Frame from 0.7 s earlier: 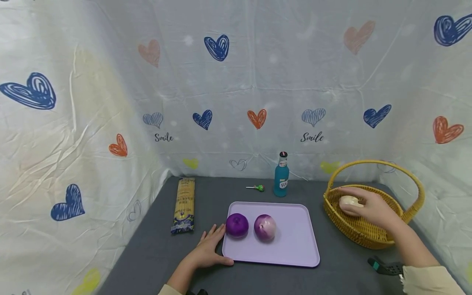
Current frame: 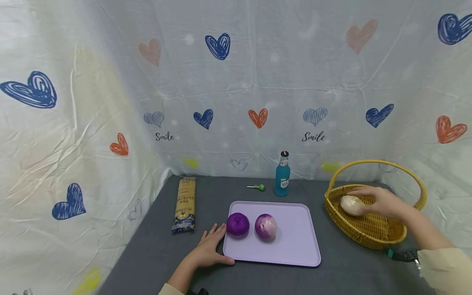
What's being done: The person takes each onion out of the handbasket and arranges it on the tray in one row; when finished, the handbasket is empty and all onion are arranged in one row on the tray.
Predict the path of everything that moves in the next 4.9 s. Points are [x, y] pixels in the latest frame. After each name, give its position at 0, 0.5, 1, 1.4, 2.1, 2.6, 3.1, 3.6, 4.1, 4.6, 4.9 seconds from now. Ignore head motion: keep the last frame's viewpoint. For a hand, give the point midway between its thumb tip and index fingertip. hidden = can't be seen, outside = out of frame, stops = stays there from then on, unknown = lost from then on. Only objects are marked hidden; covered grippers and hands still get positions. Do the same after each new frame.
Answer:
white onion: [352, 205] [352, 205] [353, 205] [353, 205] [353, 200] [351, 198] [344, 194] [335, 197] [323, 204] [307, 212] [300, 218]
right hand: [351, 203] [353, 206] [349, 206] [348, 206] [348, 201] [347, 198] [341, 195] [333, 198] [321, 206] [306, 215] [298, 222]

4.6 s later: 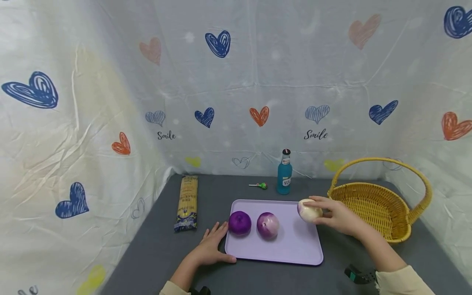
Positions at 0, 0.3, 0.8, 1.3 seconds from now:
white onion: [309, 211] [302, 217] [298, 227] [296, 226]
right hand: [307, 214] [300, 221] [295, 226] [296, 226]

